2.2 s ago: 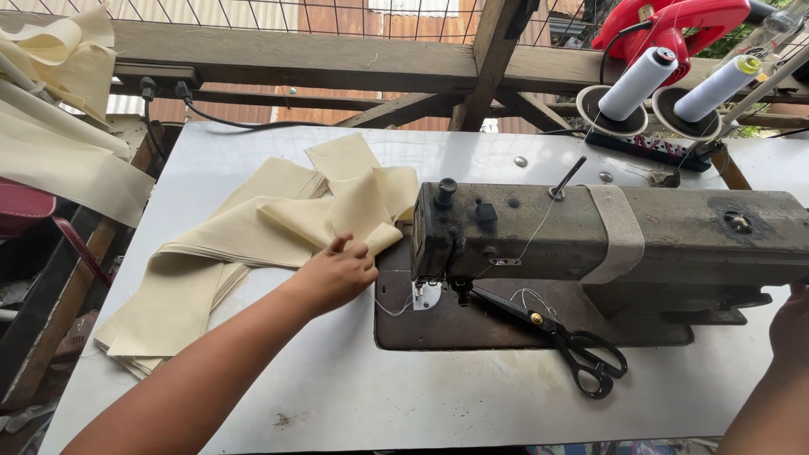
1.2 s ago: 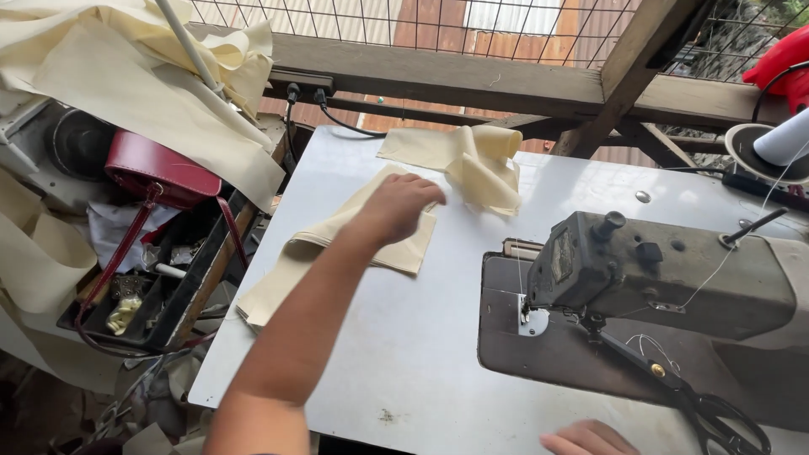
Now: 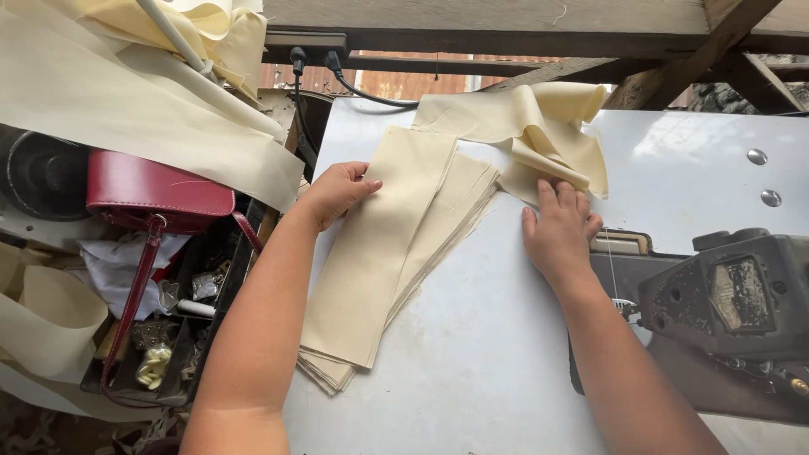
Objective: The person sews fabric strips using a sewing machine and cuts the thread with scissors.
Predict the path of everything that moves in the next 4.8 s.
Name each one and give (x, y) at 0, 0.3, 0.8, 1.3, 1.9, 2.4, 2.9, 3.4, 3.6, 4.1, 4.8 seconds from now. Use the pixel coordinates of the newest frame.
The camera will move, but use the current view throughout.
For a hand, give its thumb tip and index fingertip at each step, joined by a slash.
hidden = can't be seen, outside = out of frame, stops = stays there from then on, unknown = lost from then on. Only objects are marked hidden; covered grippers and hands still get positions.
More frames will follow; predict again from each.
crumpled chain of sewn cream fabric: (537, 139) (540, 141) (525, 152) stops
stack of cream fabric strips: (386, 246) (396, 247) (403, 249) (379, 251) (379, 251) (379, 251) (379, 251) (379, 251) (379, 251) (390, 259) (396, 204)
single cream fabric strip: hidden hidden hidden hidden (371, 238) (368, 238) (377, 228) (476, 272) (485, 275) (488, 284) (492, 350)
left hand: (380, 187)/(381, 171) (389, 185)/(393, 158) (403, 184)/(404, 151) (316, 216)/(316, 187) (308, 349)/(314, 333) (310, 327)/(312, 330) (333, 331)/(323, 327) (521, 411)/(520, 417) (540, 403)/(538, 410) (392, 190)/(400, 140) (392, 151)/(386, 123)
right hand: (531, 209)/(542, 185) (525, 213)/(542, 178) (460, 246)/(468, 224) (386, 337)/(376, 331) (348, 366)/(351, 342) (358, 343)/(359, 338) (365, 331)/(361, 329) outside/(643, 421) (598, 436)/(607, 397) (573, 384)/(566, 388) (596, 452)/outside

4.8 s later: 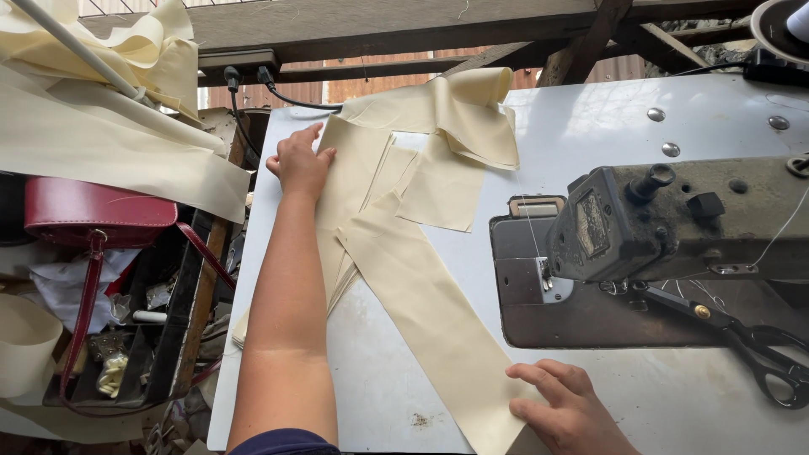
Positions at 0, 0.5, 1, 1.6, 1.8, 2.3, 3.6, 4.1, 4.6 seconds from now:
stack of cream fabric strips: (344, 202) (320, 236) stops
single cream fabric strip: (432, 322) (443, 334) (417, 357) (424, 343) (423, 341) (422, 335) (416, 333) stops
left hand: (331, 152)/(322, 126) (478, 414)/(509, 390) (501, 396)/(501, 348) (526, 357)/(514, 308) (547, 365)/(542, 315) (540, 361)/(540, 313) (528, 357)/(547, 319) stops
right hand: (531, 402)/(525, 415) (534, 427)/(539, 441) (633, 394)/(617, 372) (601, 375)/(577, 350) (594, 361)/(570, 335) (589, 362)/(560, 336) (603, 388)/(567, 364) (599, 389)/(566, 363) (606, 394)/(568, 359)

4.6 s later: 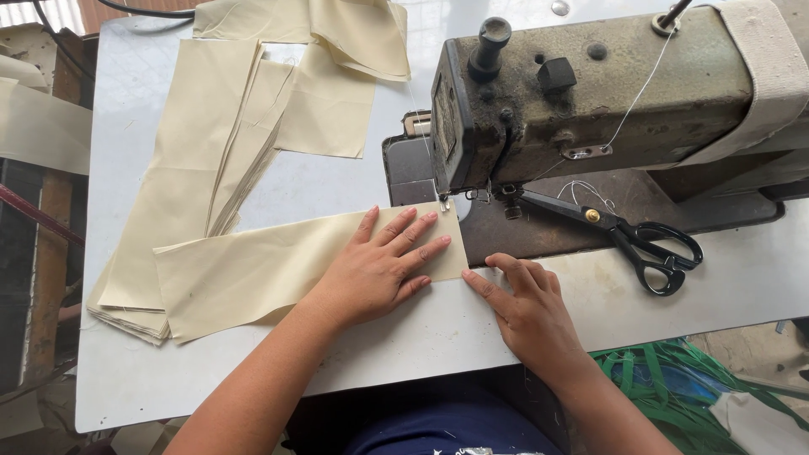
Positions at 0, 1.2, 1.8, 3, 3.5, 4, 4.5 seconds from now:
single cream fabric strip: (306, 265) (306, 265) (306, 263) (304, 261) (304, 258) (304, 253) (301, 243)
left hand: (429, 281)/(447, 239) (429, 279)/(449, 238) (432, 282)/(444, 234) (420, 277)/(442, 241) (420, 275)/(442, 240) (419, 271)/(441, 236) (416, 268)/(441, 226)
right hand: (506, 303)/(467, 274) (505, 296)/(465, 275) (511, 295)/(467, 275) (510, 292)/(468, 275) (504, 289)/(467, 272) (489, 282)/(467, 268) (484, 273)/(466, 259)

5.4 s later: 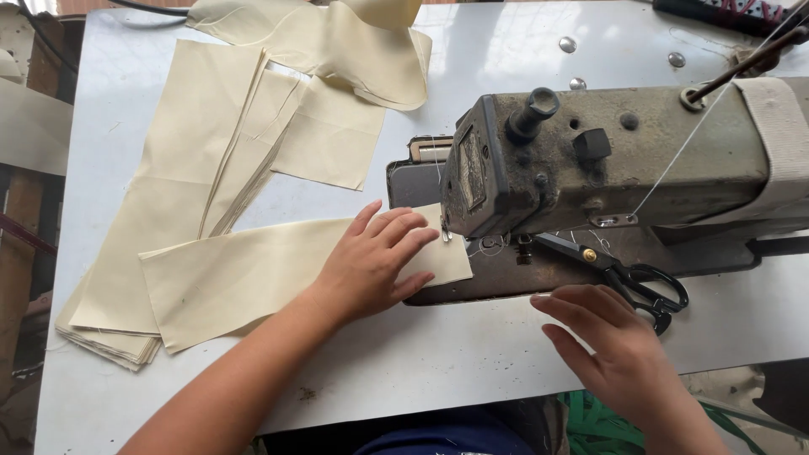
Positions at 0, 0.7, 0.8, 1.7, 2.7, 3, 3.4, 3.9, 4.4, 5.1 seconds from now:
black tailor's scissors: (609, 265) (609, 265) (609, 265) (609, 265) (596, 258) (639, 366) outside (723, 403) (568, 393) (653, 256)
white sewing thread: (676, 155) (466, 363) (466, 373) (476, 365) outside (647, 422) (656, 409) (594, 377) (618, 341) (465, 272)
left hand: (430, 273)/(431, 235) (430, 359)/(415, 379) (437, 375)/(422, 394) (441, 367)/(481, 359) outside (653, 430)/(654, 442) (648, 421)/(644, 429) (611, 409)/(603, 414) (637, 358)/(629, 364) (435, 256)/(434, 266)
right hand: (552, 330)/(539, 302) (481, 313)/(457, 307) (485, 316)/(464, 316) (457, 349)/(460, 380) (623, 315)/(627, 283) (640, 435)/(641, 409) outside (644, 439)/(668, 432) (549, 449)/(547, 452) (652, 322)/(679, 293)

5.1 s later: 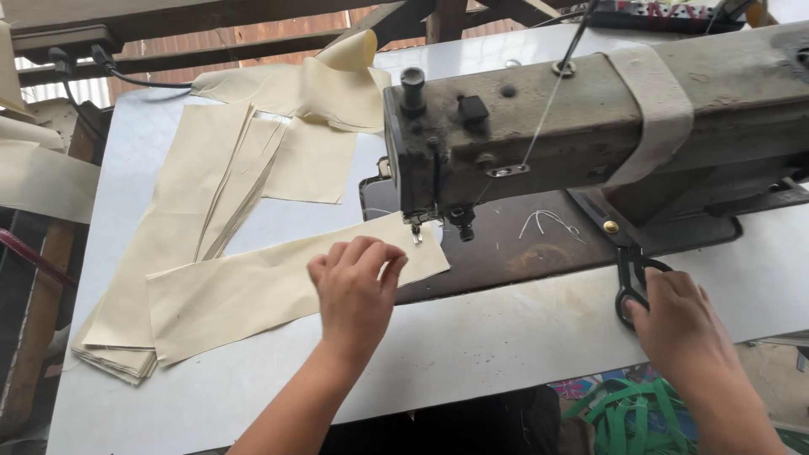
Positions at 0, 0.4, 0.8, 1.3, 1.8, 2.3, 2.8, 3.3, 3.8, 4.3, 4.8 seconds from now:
white sewing thread: (407, 255) (410, 239) (409, 245) (409, 248) (406, 249) (455, 288) (446, 299) (414, 231) (420, 267) (393, 267) (404, 288)
left hand: (395, 255)/(394, 263) (408, 238)/(406, 244) (412, 239)/(408, 248) (412, 239)/(407, 249) (407, 240)/(406, 248) (431, 296)/(440, 279) (439, 298)/(441, 297) (398, 237)/(398, 243) (416, 281)/(415, 289) (409, 282)/(411, 290) (394, 304)/(405, 304)
right hand: (630, 307)/(655, 276) (478, 244)/(476, 251) (473, 250)/(475, 260) (462, 246)/(470, 261) (431, 238)/(440, 252) (465, 300)/(463, 307) (449, 304)/(448, 304) (463, 250)/(474, 240) (427, 271)/(424, 240) (382, 289)/(375, 266) (385, 339)/(383, 314)

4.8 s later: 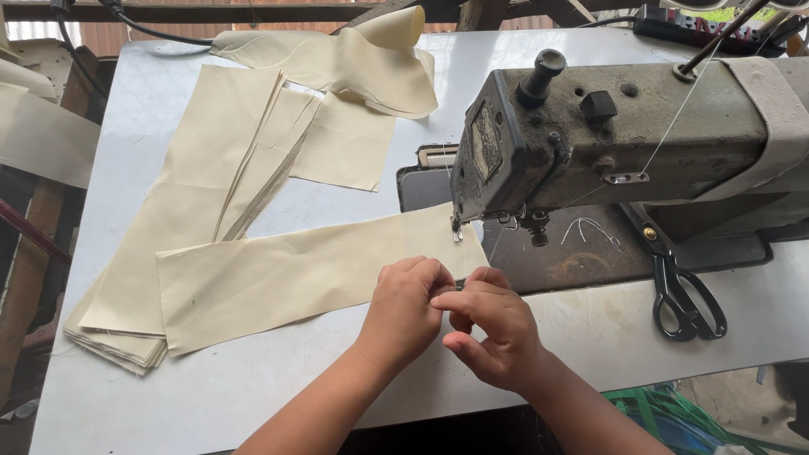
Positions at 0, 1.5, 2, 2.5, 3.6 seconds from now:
white sewing thread: (453, 283) (453, 224) (454, 224) (454, 225) (465, 229)
left hand: (430, 298)/(443, 299) (441, 231)/(443, 230) stops
right hand: (450, 340)/(436, 311) (496, 214)/(502, 223) (506, 219)/(510, 224) (510, 220)/(513, 223) (535, 251)/(535, 247)

